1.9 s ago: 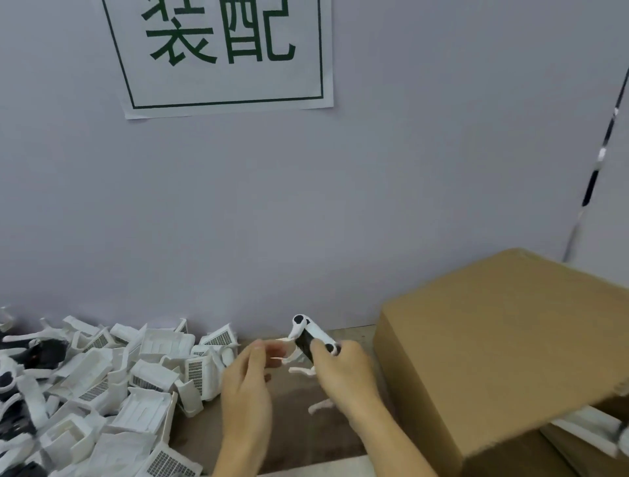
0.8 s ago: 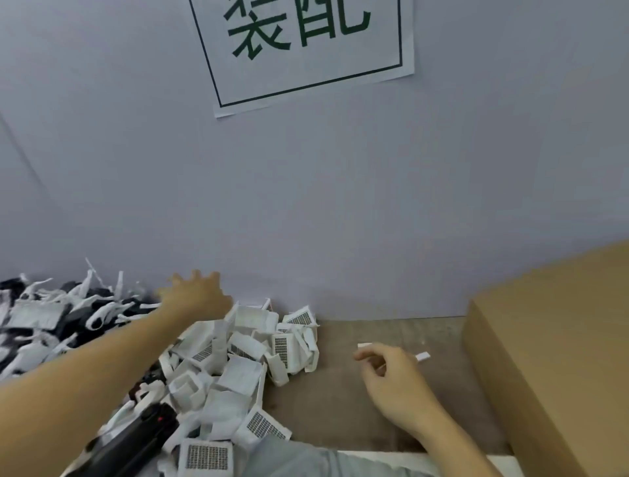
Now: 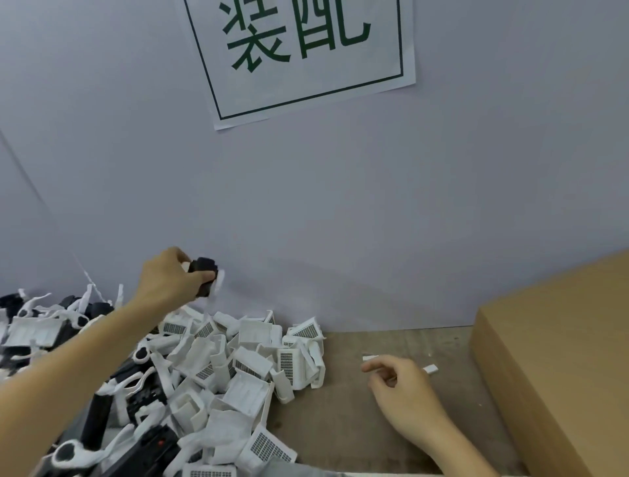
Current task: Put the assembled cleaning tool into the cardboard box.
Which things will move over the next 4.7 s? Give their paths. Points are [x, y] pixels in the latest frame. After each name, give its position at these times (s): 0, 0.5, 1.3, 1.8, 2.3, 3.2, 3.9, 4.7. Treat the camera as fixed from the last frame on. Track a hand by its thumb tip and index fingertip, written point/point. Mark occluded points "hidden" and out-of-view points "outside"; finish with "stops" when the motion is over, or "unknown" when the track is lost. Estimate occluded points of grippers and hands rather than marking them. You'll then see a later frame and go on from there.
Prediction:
black and white handle with legs: [201, 276] [386, 340] [356, 348] [403, 352] [301, 356] [345, 358] [339, 358] [245, 336]
left hand: [210, 273]/[192, 266] [385, 391]/[382, 369] [368, 348]/[367, 339] [396, 370]/[394, 341] [311, 329]/[315, 334] [339, 345]/[350, 345] [335, 346]/[349, 348] [265, 301]/[268, 311]
right hand: [376, 375]/[359, 374] [386, 342]/[364, 354] [357, 390]/[342, 365] [387, 333]/[395, 341] [359, 363]/[354, 377] [355, 385]/[340, 376] [350, 386]/[339, 379] [334, 375]/[327, 374]

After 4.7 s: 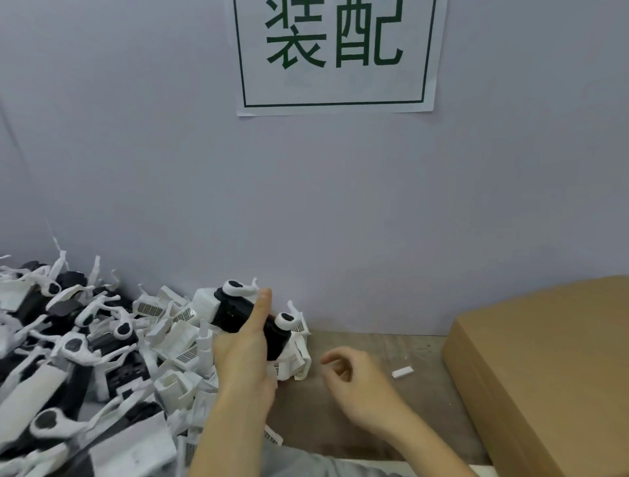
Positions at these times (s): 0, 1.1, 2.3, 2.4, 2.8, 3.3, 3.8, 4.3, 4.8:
black and white handle with legs: [246, 320] [335, 348] [364, 350] [365, 350] [368, 354] [360, 355] [362, 350] [380, 327] [351, 358]
white grille filter cover: hidden [390, 336] [366, 357] [367, 358] [370, 359] [361, 359] [363, 351] [382, 317] [362, 347]
left hand: [270, 288]/[269, 299] [342, 329]/[342, 334] [369, 342]/[372, 329] [366, 339]/[372, 329] [365, 338]/[375, 336] [355, 342]/[368, 343] [367, 353]/[369, 344] [308, 304]/[315, 313] [326, 313]/[339, 325]
right hand: [323, 367]/[316, 366] [399, 333]/[388, 332] [373, 339]/[359, 338] [371, 339]/[361, 334] [374, 336]/[359, 340] [365, 345]/[350, 344] [367, 337]/[360, 337] [387, 329]/[387, 347] [357, 386]/[356, 377]

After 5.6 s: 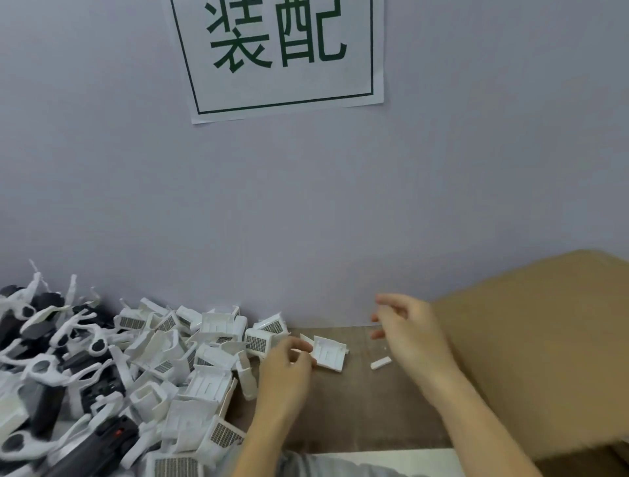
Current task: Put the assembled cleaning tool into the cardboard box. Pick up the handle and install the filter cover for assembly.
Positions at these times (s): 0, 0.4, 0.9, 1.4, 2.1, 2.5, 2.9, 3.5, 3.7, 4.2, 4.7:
black and white handle with legs: [91, 451] [91, 451] [91, 451] [196, 347] [309, 347] [298, 342] [309, 340] [285, 339] [268, 356] [297, 350] [298, 346]
left hand: [301, 358]/[313, 350] [202, 356]/[208, 353] [114, 410]/[119, 423] [201, 295]/[219, 296] [301, 334]/[329, 340] [301, 337]/[297, 331] [321, 348]/[320, 334] [279, 338]/[290, 335] [275, 326]/[280, 335] [284, 340]/[308, 337] [289, 337]/[302, 329]
right hand: [385, 309]/[373, 294] [343, 365]/[327, 355] [337, 370]/[321, 360] [337, 376]/[317, 368] [317, 355]/[300, 348] [291, 378]/[290, 348] [311, 377]/[304, 342] [325, 339]/[330, 327] [324, 351]/[315, 368] [311, 363]/[298, 359] [315, 368]/[297, 368]

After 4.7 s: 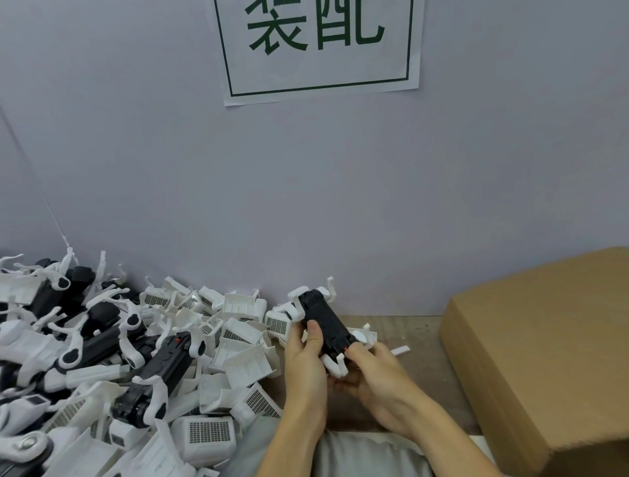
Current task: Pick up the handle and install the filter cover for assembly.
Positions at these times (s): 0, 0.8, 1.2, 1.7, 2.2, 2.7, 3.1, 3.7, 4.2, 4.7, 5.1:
black and white handle with legs: [325, 326] [323, 326] [292, 339] [322, 338] [331, 333] [341, 334] [343, 336] [350, 336] [344, 338] [331, 325] [378, 315]
white grille filter cover: [363, 336] [363, 336] [354, 341] [372, 321] [334, 343] [341, 341] [342, 341] [352, 343] [347, 343] [333, 324] [386, 304]
left hand: [313, 318]/[325, 312] [313, 315]/[324, 316] [307, 309]/[305, 311] [329, 319]/[330, 324] [333, 323]/[337, 313] [334, 315]/[346, 315] [335, 314]/[354, 320] [342, 325]/[356, 324] [334, 324]/[350, 326] [330, 317]/[336, 316] [299, 310]/[321, 340]
right hand: [338, 349]/[321, 347] [335, 351]/[322, 352] [353, 368]/[341, 363] [382, 307]/[383, 294] [343, 323]/[344, 325] [346, 322]/[334, 321] [345, 319]/[336, 324] [348, 323]/[335, 323] [347, 328]/[337, 324] [323, 344]/[328, 329] [392, 314]/[382, 322]

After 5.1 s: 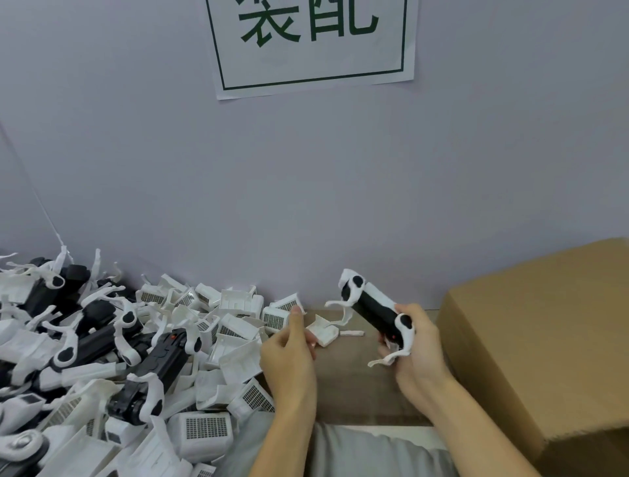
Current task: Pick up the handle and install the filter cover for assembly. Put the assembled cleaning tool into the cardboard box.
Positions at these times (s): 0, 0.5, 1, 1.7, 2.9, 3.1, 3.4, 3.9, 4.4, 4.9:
black and white handle with legs: [374, 310] [333, 332] [419, 246] hidden hidden hidden hidden hidden hidden hidden
white grille filter cover: [380, 298] [339, 316] hidden hidden hidden hidden hidden hidden hidden hidden
black and white handle with legs: [151, 375] [151, 375] [151, 375] [151, 375] [398, 305] [341, 319] [318, 321] [336, 310] [324, 319] [307, 327]
left hand: [295, 305]/[318, 335] [304, 312]/[312, 304] [312, 317]/[326, 318] [285, 292]/[285, 281] [341, 340]/[386, 313] [332, 305]/[346, 310] [320, 308]/[323, 308] [344, 321]/[348, 311] [315, 315]/[317, 304] [309, 298]/[319, 311]
right hand: [388, 309]/[379, 317] [356, 319]/[358, 348] [405, 252]/[402, 262] [375, 318]/[366, 329] [398, 294]/[383, 302] [329, 344]/[334, 308] [317, 357]/[319, 323] [342, 320]/[354, 294] [348, 314]/[356, 298] [342, 320]/[318, 338]

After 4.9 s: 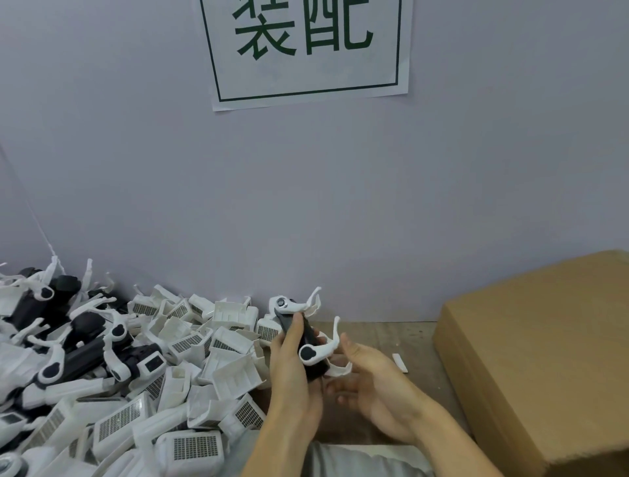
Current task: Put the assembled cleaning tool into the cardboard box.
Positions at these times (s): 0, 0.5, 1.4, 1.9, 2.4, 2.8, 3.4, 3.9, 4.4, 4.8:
black and white handle with legs: [302, 340] [315, 339] [315, 339] [315, 334] [242, 309] [259, 314] [317, 339] [340, 343] [346, 345] [346, 343]
white grille filter cover: [318, 344] [318, 344] [318, 344] [318, 344] [318, 344] [316, 342] [325, 334] [342, 346] stops
left hand: [304, 311]/[314, 324] [314, 329]/[327, 335] [311, 328]/[323, 329] [321, 321]/[325, 324] [241, 292]/[241, 296] [271, 302]/[256, 299] [338, 320]/[331, 328] [349, 324]/[353, 323] [343, 338]/[349, 327] [340, 328]/[351, 328]
right hand: [337, 335]/[312, 352] [328, 358]/[315, 351] [330, 362]/[317, 345] [334, 354]/[318, 351] [339, 370]/[328, 363] [311, 354]/[317, 348] [347, 337]/[334, 354] [351, 332]/[335, 329] [352, 342]/[338, 332] [355, 335]/[343, 329]

